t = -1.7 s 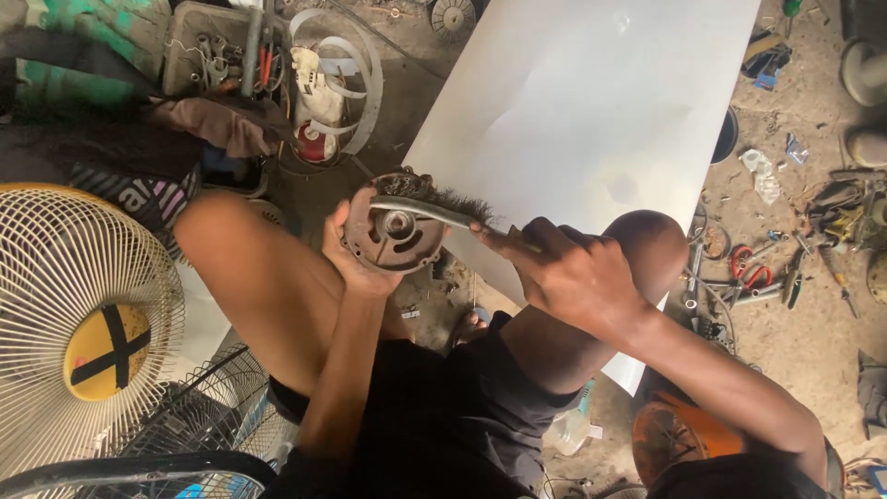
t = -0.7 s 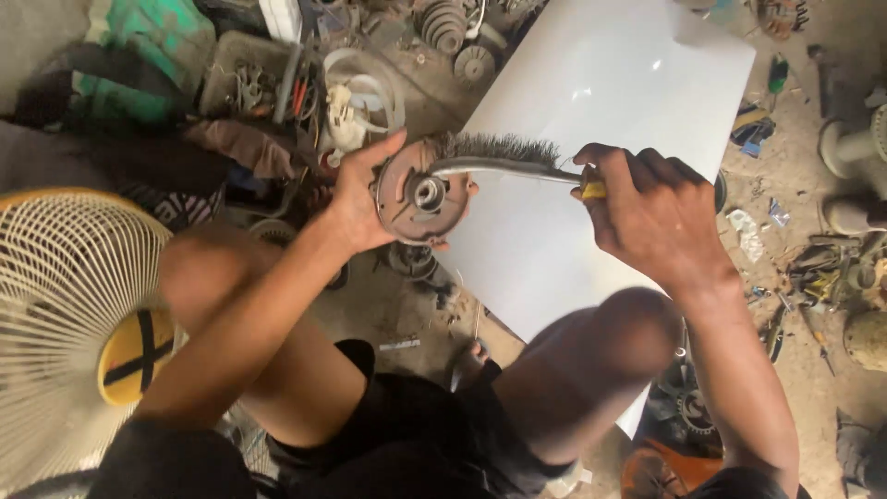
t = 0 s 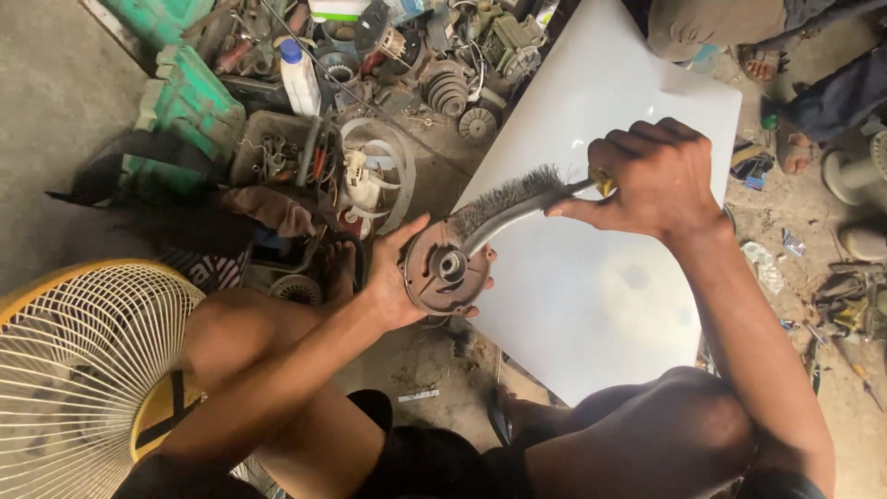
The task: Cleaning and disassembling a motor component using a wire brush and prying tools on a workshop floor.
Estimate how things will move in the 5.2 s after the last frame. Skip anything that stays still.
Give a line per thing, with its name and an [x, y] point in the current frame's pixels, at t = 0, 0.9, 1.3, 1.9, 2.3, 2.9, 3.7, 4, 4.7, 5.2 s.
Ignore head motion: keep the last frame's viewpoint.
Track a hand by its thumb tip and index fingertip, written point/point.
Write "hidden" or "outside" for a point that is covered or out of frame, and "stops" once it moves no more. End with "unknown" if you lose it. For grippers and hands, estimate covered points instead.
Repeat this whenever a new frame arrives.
round rusty motor end cover: [446, 268] [448, 283] [440, 250] [439, 242] [468, 271] [477, 271] [463, 294] [454, 243] [456, 241] [468, 289]
wire brush with yellow handle: [554, 195] [502, 252] [519, 206] [532, 191] [537, 237] [549, 234] [528, 263] [545, 207] [543, 208] [527, 255]
left hand: [427, 210]/[474, 223] [455, 242]/[496, 246] [417, 205]/[467, 210] [425, 206]/[474, 207] [460, 216]/[507, 238] [466, 215]/[519, 227] [473, 251]/[505, 267] [427, 196]/[483, 204] [430, 194]/[483, 201] [472, 243]/[504, 269]
right hand: [538, 198]/[601, 177] [486, 261]/[532, 216] [511, 213]/[576, 195] [515, 209]/[580, 186] [522, 232]/[586, 202] [527, 234]/[596, 208] [506, 273]/[561, 226] [530, 216]/[594, 194] [529, 217]/[599, 200] [511, 273]/[566, 222]

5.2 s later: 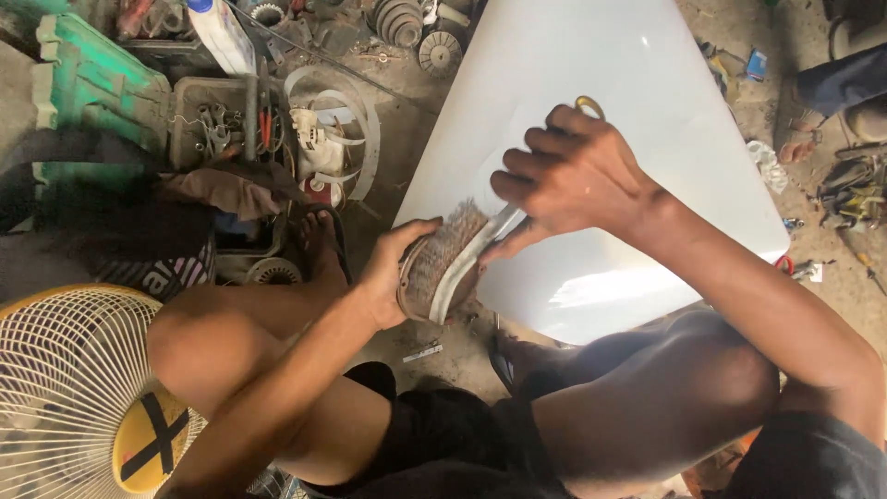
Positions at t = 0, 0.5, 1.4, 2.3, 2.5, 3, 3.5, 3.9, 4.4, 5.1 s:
round rusty motor end cover: [437, 273] [431, 268] [428, 275] [409, 239] [421, 253] [407, 236] [427, 277] [405, 233] [426, 252] [395, 220]
wire brush with yellow handle: [493, 229] [496, 214] [485, 225] [503, 185] [493, 203] [501, 178] [484, 226] [491, 181] [495, 201] [574, 184]
left hand: [433, 222]/[474, 243] [415, 214]/[465, 221] [421, 229]/[463, 245] [365, 198]/[432, 184] [385, 204]/[442, 192] [376, 195]/[433, 189] [418, 232]/[459, 248] [354, 190]/[420, 180] [401, 207]/[465, 209] [369, 191]/[391, 165]
right hand: [478, 252]/[532, 183] [474, 233]/[538, 174] [469, 251]/[521, 183] [488, 199]/[561, 173] [474, 218]/[541, 171] [480, 200]/[553, 170] [471, 253]/[519, 192] [479, 188]/[565, 182] [476, 232]/[532, 177] [568, 184]/[657, 209]

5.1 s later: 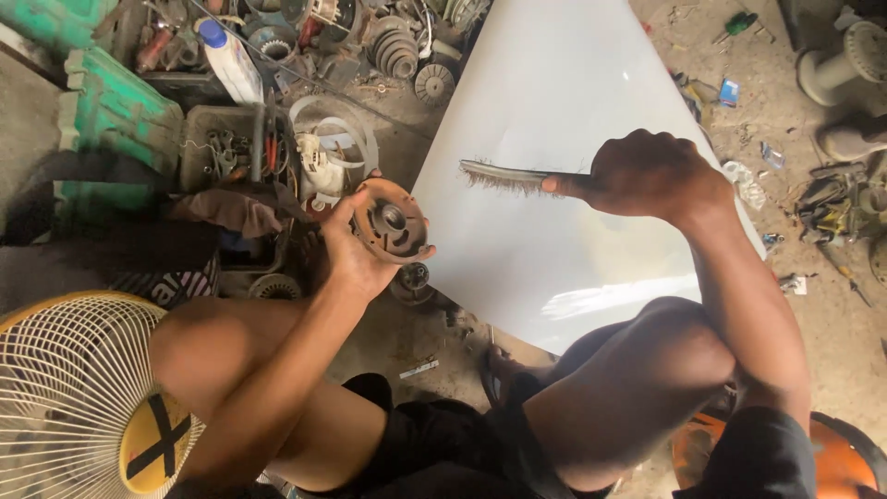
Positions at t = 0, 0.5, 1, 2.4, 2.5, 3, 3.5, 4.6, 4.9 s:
round rusty motor end cover: [388, 220] [369, 207] [422, 247] [405, 236] [405, 254] [406, 258] [406, 251] [384, 262] [392, 270]
wire brush with yellow handle: [552, 182] [486, 184] [477, 205] [395, 266] [401, 260] [437, 192] [464, 259] [465, 285] [484, 282]
left hand: [363, 194]/[384, 170] [326, 202]/[340, 143] [399, 260]/[384, 233] [374, 260]/[367, 245] [355, 272]/[371, 258] [356, 232]/[420, 223] [371, 234]/[397, 214] [346, 249]/[365, 234] [371, 257]/[375, 261]
right hand: [545, 181]/[630, 202] [495, 217]/[518, 232] [455, 240]/[460, 242] [425, 261]/[414, 247] [427, 248]/[419, 238] [422, 229]/[441, 223] [481, 274]/[498, 284] [483, 311]/[510, 322] [492, 313]/[501, 302]

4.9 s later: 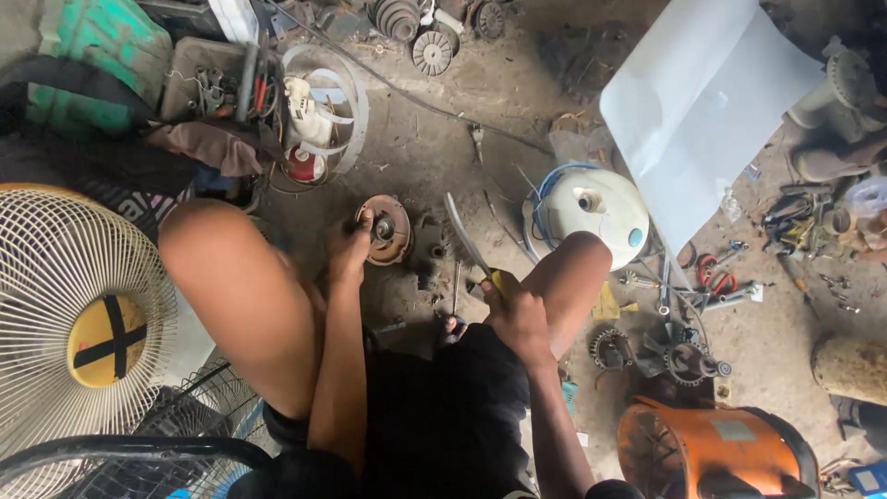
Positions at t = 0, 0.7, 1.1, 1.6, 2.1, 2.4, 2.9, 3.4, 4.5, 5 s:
round rusty motor end cover: [384, 230] [405, 225] stops
wire brush with yellow handle: [480, 259] [477, 252] [473, 248] [436, 237] [436, 238] [439, 234] [438, 235] [437, 243] [440, 232] [435, 227]
left hand: [366, 212]/[367, 217] [393, 202]/[377, 213] [391, 204]/[378, 211] [396, 207]/[394, 214] [398, 210]/[397, 208] [395, 208]/[395, 206] [393, 209]/[395, 211] [393, 207]/[391, 208] [396, 209]/[398, 214] [399, 211]/[399, 212]
right hand: [482, 290]/[491, 281] [480, 271]/[481, 274] [475, 268]/[472, 277] [446, 264]/[440, 237] [444, 259]/[434, 236] [448, 263]/[437, 237] [450, 261]/[438, 237] [451, 266]/[441, 240] [456, 260]/[438, 240] [458, 252]/[444, 239]

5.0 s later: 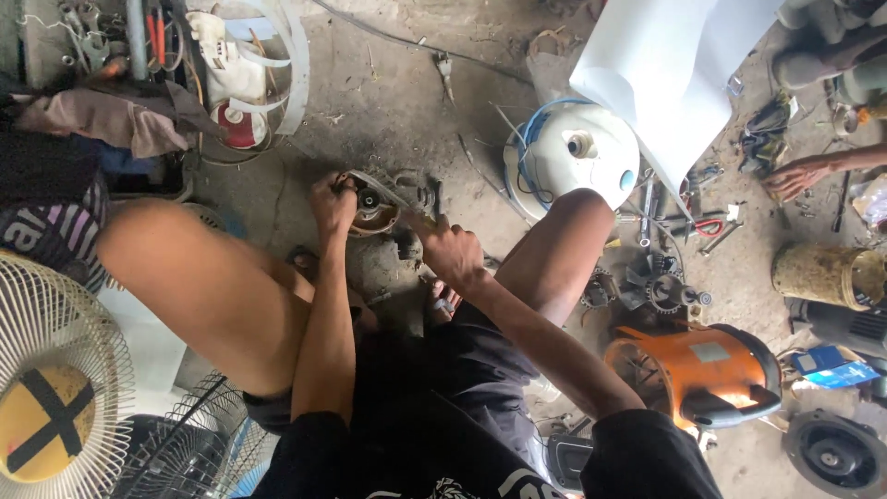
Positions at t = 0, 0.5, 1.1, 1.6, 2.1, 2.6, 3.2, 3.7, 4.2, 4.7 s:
wire brush with yellow handle: [405, 209] [412, 213] [408, 210] [413, 228] [409, 208] [411, 211] [422, 230] [405, 236] [409, 220] [406, 215]
left hand: [354, 185]/[354, 184] [348, 183]/[351, 185] [343, 187]/[349, 195] [346, 192]/[348, 194] [345, 200]/[342, 192] [339, 198]/[347, 202] [359, 182]/[350, 174] [335, 183]/[339, 194] [358, 188]/[349, 187] [356, 183]/[354, 179]
right hand: [435, 236]/[417, 222] [430, 244]/[428, 242] [425, 238]/[407, 216] [434, 254]/[420, 238] [439, 224]/[414, 214] [437, 244]/[437, 243] [432, 258]/[419, 233] [418, 281]/[407, 239] [431, 254]/[404, 220] [427, 247]/[407, 222]

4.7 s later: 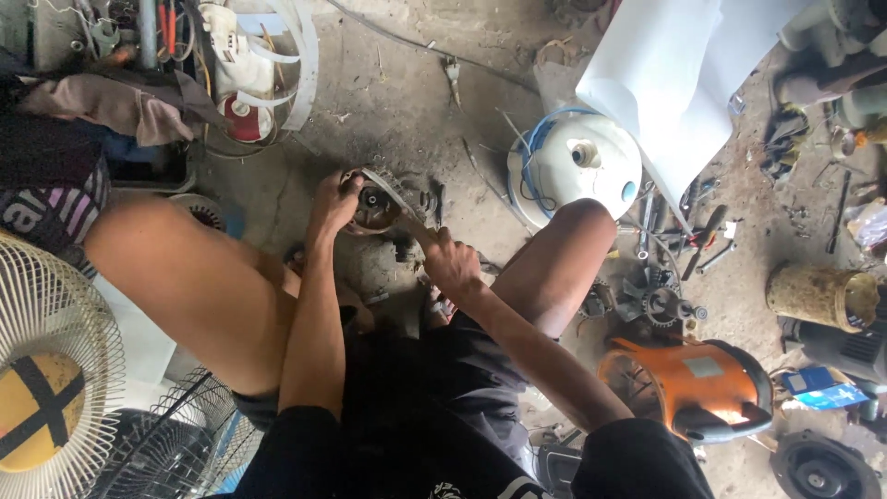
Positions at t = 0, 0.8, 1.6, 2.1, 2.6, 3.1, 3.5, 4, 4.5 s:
wire brush with yellow handle: [410, 213] [414, 219] [416, 214] [431, 223] [426, 228] [412, 219] [412, 213] [408, 233] [427, 184]
left hand: [361, 180]/[359, 176] [362, 184]/[355, 178] [367, 178]/[352, 176] [367, 177]/[363, 175] [351, 178]/[351, 187] [358, 186]/[345, 185] [352, 179]/[348, 178] [351, 183]/[352, 190] [344, 178]/[334, 175]
right hand: [430, 247]/[411, 221] [437, 252]/[410, 221] [427, 254]/[432, 254] [437, 247]/[427, 221] [437, 253]/[421, 222] [426, 260]/[410, 232] [427, 249]/[409, 208] [420, 266]/[405, 221] [442, 214]/[430, 183]

